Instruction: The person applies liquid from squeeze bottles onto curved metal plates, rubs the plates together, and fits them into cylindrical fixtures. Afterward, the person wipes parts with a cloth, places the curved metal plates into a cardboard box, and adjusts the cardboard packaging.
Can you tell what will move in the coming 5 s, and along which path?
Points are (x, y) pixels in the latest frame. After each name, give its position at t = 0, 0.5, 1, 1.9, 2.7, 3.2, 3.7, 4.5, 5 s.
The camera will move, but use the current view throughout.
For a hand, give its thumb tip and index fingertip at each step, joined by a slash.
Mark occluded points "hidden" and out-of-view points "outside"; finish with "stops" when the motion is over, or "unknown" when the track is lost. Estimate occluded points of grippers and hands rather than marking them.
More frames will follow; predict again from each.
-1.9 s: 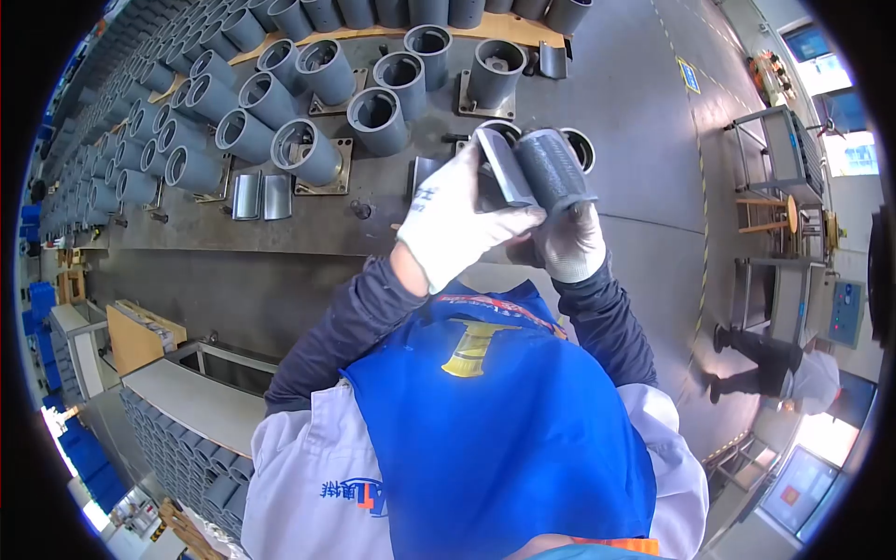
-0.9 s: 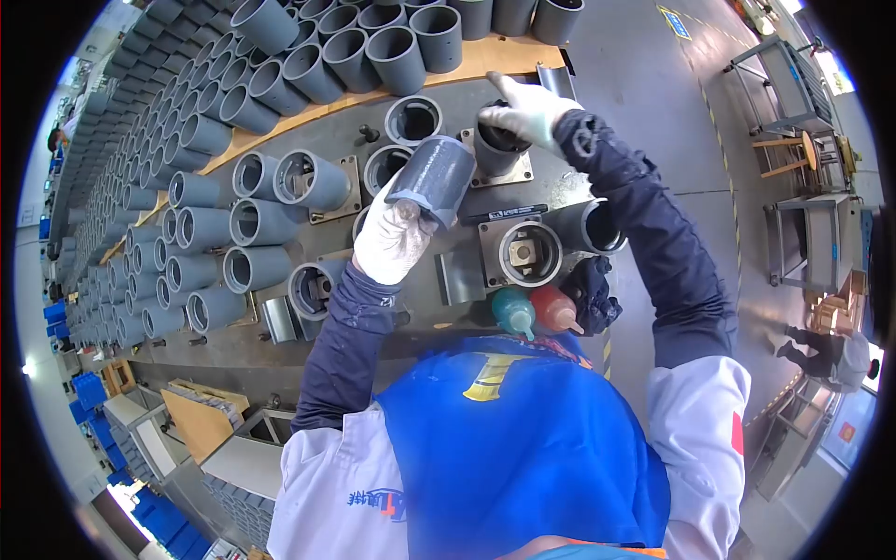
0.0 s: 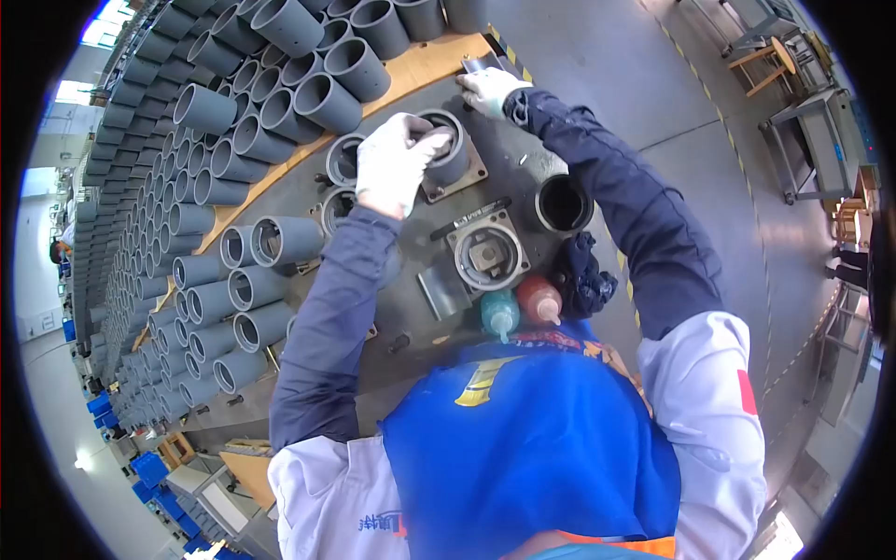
dark cloth: (584, 277) (584, 277) (584, 277) (649, 313) (459, 407) (486, 425) (444, 439) (461, 436) (430, 403)
teal squeeze bottle: (500, 312) (500, 312) (500, 312) (499, 310) (401, 429) (397, 432) (400, 441) (403, 454) (423, 453)
left hand: (447, 139)/(427, 128) (414, 310)/(408, 291) (483, 376)/(485, 364) (517, 330)/(488, 313) (439, 457)/(422, 447) (398, 470)/(387, 462) (424, 496)/(413, 476) (405, 490)/(398, 478) (423, 491)/(418, 470)
right hand: (465, 96)/(463, 84) (465, 94)/(458, 77) (540, 86)/(529, 78) (656, 396)/(679, 335) (450, 462)/(430, 456) (463, 496)/(425, 487) (423, 487)/(416, 486) (410, 502)/(392, 471) (435, 493)/(420, 490)

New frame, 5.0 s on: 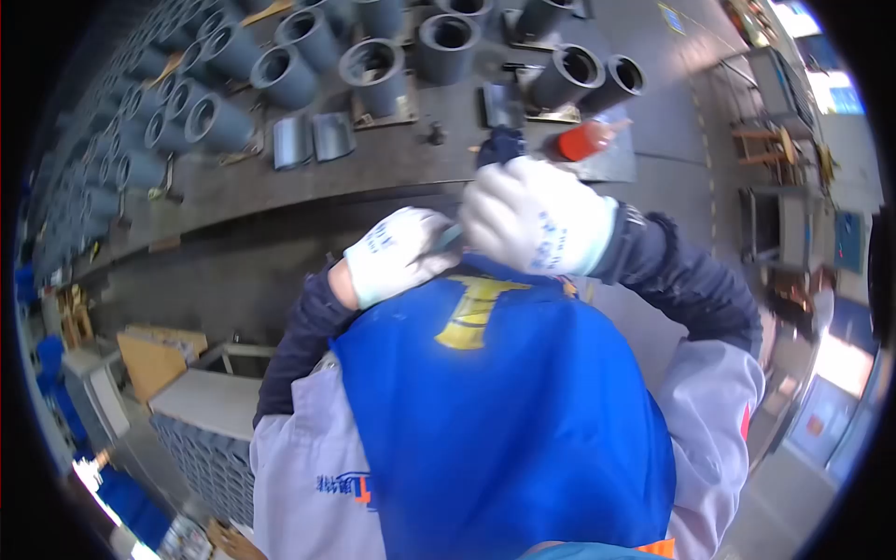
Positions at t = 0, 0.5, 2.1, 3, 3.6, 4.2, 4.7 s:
dark cloth: (501, 148) (664, 194) (665, 148) (729, 165) (722, 144) (713, 123) (638, 196)
teal squeeze bottle: (445, 238) (484, 217) (553, 139) stops
red squeeze bottle: (584, 140) (584, 140) hidden (596, 195) (593, 188) (579, 206) (582, 206)
left hand: (458, 262)/(453, 236) (504, 229)/(501, 223) (601, 168)/(603, 136) (617, 204)/(614, 194) (605, 202)/(600, 194) (591, 212)/(589, 197) (593, 209)/(590, 198)
right hand: (501, 237)/(489, 218) (660, 180)/(658, 163) (644, 161)/(645, 150) (721, 163)/(722, 140) (638, 198)/(637, 185) (707, 124)/(704, 108) (635, 204)/(636, 179)

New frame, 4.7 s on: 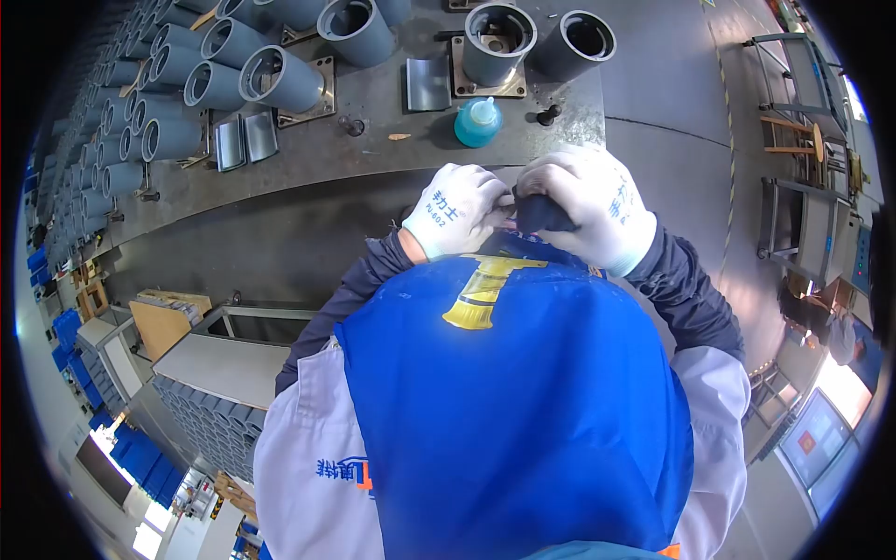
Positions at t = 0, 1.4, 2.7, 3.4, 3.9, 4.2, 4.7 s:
dark cloth: (542, 213) (550, 135) (561, 113) (574, 105) stops
teal squeeze bottle: (477, 122) (477, 122) (477, 122) (467, 123) (418, 139) (185, 252) (89, 280)
red squeeze bottle: (501, 207) (426, 198) (376, 151) (351, 187) (262, 258) (192, 290) (98, 277)
left hand: (503, 217)/(502, 201) (499, 228)/(502, 208) (407, 159)/(364, 117) (379, 200)/(345, 164) (282, 260)/(255, 242) (200, 282)/(185, 286) (101, 270)/(95, 277)
right hand: (539, 223)/(533, 192) (558, 196)/(549, 180) (584, 115)/(586, 81) (483, 134)/(511, 80) (423, 152)/(430, 97) (213, 246)/(196, 212) (107, 269)/(99, 253)

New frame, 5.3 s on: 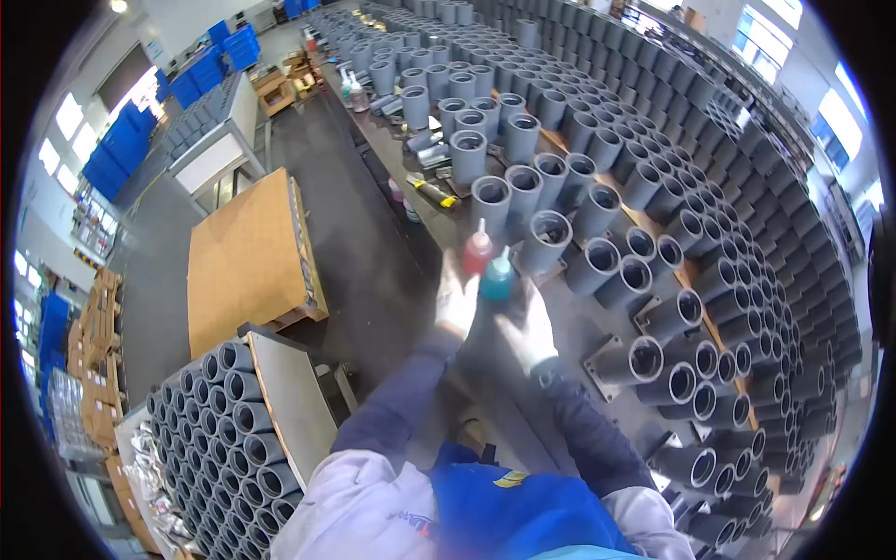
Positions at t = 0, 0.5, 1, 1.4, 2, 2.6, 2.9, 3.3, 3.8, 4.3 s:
teal squeeze bottle: (497, 279) (625, 457) hidden hidden hidden hidden hidden hidden hidden hidden
left hand: (472, 280)/(450, 254) (548, 496)/(539, 492) outside outside outside stops
right hand: (501, 322)/(527, 282) (598, 550)/(601, 539) outside outside outside outside outside outside outside outside

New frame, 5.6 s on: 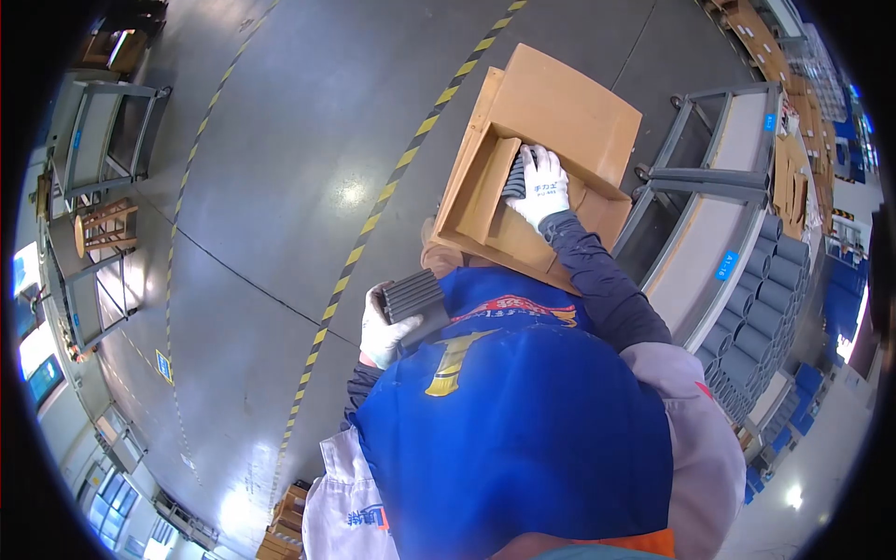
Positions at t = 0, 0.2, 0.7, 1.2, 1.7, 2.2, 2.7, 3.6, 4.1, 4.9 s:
stack of curved metal plates: (414, 301) (410, 305) (401, 300) (403, 280) (403, 298) (470, 450) (508, 528) (471, 528) (472, 529) (482, 543)
stack of curved metal plates: (522, 174) (520, 169) (522, 171) (526, 171) (509, 184) (545, 262) (494, 499) outside (457, 556) (465, 555)
left hand: (420, 320)/(391, 283) (417, 321)/(387, 285) (409, 317)/(380, 284) (403, 298)/(381, 265) (414, 315)/(388, 284) (470, 461)/(448, 434) (512, 527)/(496, 522) (471, 526)/(466, 513) (477, 525)/(474, 513) (486, 525)/(470, 534)
right hand: (512, 201)/(527, 147) (509, 197)/(528, 144) (508, 200)/(528, 148) (512, 200)/(526, 153) (514, 197)/(518, 164) (557, 233)/(549, 209) (484, 464)/(475, 453) (456, 535)/(450, 521) (454, 534)/(439, 512) (458, 537)/(440, 520)

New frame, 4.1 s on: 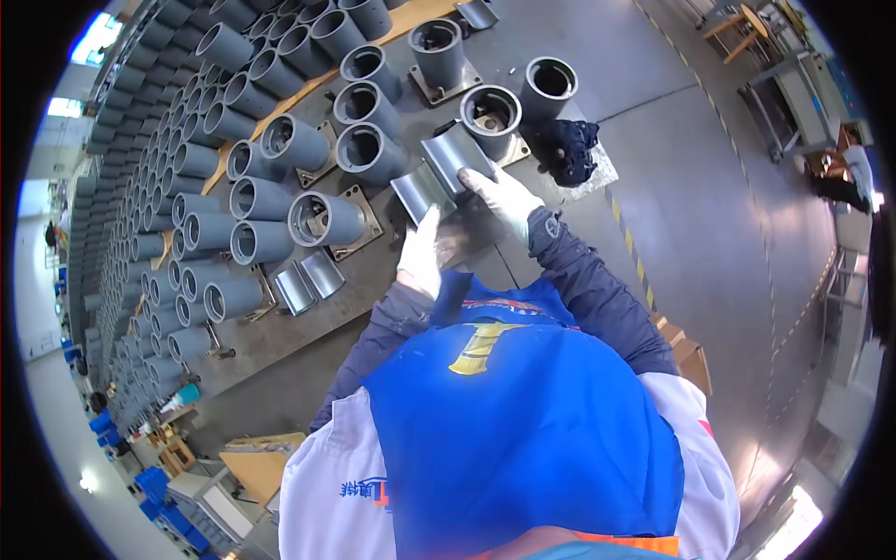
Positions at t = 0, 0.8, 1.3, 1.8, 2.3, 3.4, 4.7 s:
stack of curved metal plates: (423, 196) (470, 234) (514, 272) hidden hidden hidden hidden
stack of curved metal plates: (458, 158) (510, 205) (545, 239) hidden hidden hidden hidden
open cardboard box: (686, 357) (686, 357) (686, 357) (693, 438) (698, 422) (716, 391) (681, 381)
left hand: (437, 212)/(435, 209) (409, 219)/(416, 187) (569, 286)/(576, 269) (678, 380)/(691, 362) (696, 375)/(701, 362) (707, 357)/(702, 344) (631, 400)/(650, 401)
right hand: (465, 172)/(475, 160) (469, 181)/(484, 163) (635, 361)/(636, 353) (687, 438)/(691, 439) (707, 401)/(697, 400) (666, 346)/(674, 346) (657, 424)/(669, 433)

